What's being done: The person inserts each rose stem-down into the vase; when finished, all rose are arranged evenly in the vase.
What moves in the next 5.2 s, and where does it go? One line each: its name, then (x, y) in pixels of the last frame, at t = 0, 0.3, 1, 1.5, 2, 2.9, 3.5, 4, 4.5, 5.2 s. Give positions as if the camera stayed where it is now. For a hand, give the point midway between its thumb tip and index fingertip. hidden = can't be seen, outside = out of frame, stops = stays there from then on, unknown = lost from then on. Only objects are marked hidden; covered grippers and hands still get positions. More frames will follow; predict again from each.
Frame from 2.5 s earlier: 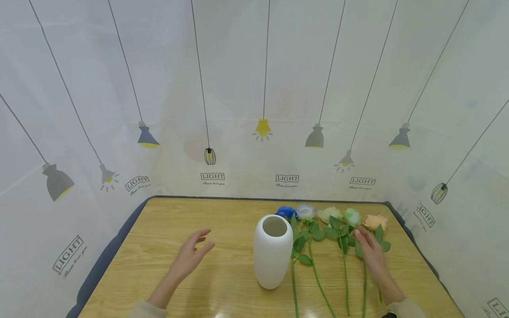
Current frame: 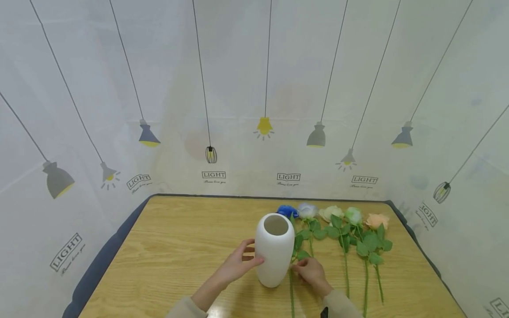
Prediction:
dark blue rose: (296, 238) (297, 239) (299, 238) (306, 229) (318, 210) (356, 181) (326, 164) (270, 176) (258, 186) (257, 199)
right hand: (293, 261) (297, 261) (302, 262) (308, 253) (312, 236) (328, 197) (300, 195) (276, 212) (271, 220) (275, 213)

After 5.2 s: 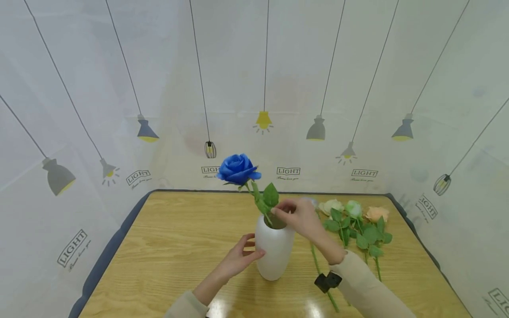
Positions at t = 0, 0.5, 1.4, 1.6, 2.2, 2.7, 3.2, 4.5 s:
dark blue rose: (256, 194) (262, 196) (261, 206) stops
right hand: (274, 207) (267, 193) (262, 205) (265, 202) (299, 200) (313, 219) (318, 239) (317, 254)

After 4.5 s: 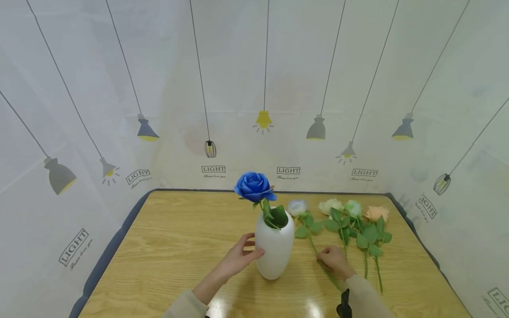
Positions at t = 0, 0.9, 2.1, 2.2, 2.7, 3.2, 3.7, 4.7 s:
pale blue-white rose: (309, 234) (319, 208) (354, 178) (357, 177) (370, 165) (313, 159) (274, 174) (274, 192)
right hand: (317, 254) (315, 226) (331, 191) (333, 188) (331, 182) (294, 197) (277, 213) (287, 195)

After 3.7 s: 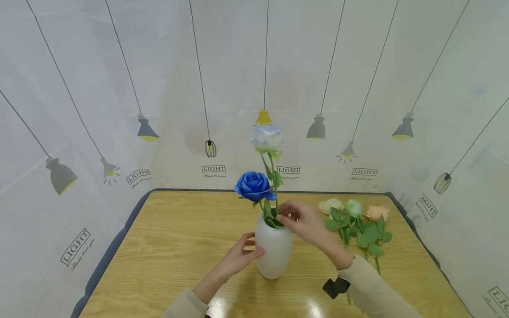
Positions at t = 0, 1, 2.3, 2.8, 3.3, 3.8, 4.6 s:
pale blue-white rose: (274, 173) (274, 191) stops
right hand: (277, 212) (287, 195) (339, 204) (346, 217) (346, 232) (342, 241) (338, 245)

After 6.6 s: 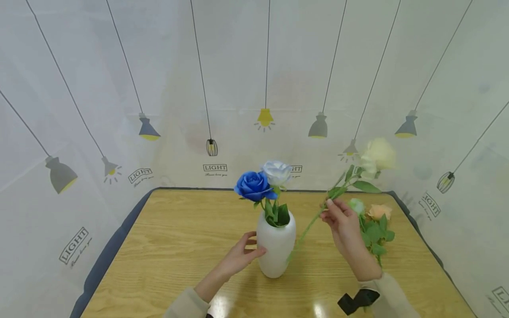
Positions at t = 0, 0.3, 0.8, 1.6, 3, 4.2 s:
cream rose: (345, 186) (360, 174) (371, 157) (295, 179) (295, 185) (293, 193)
right hand: (325, 199) (334, 186) (336, 172) (285, 199) (290, 185) (310, 203)

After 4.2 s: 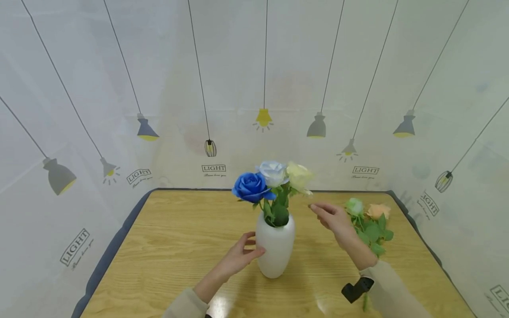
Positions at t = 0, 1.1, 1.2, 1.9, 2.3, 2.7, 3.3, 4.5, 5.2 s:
light green rose: (363, 231) (363, 231) (363, 231) (363, 232) (362, 234) (361, 236) (360, 235) (356, 238) (353, 238)
right hand: (309, 203) (353, 223) (356, 226) (362, 238) (360, 243) (357, 244) (360, 244) (354, 248) (355, 246)

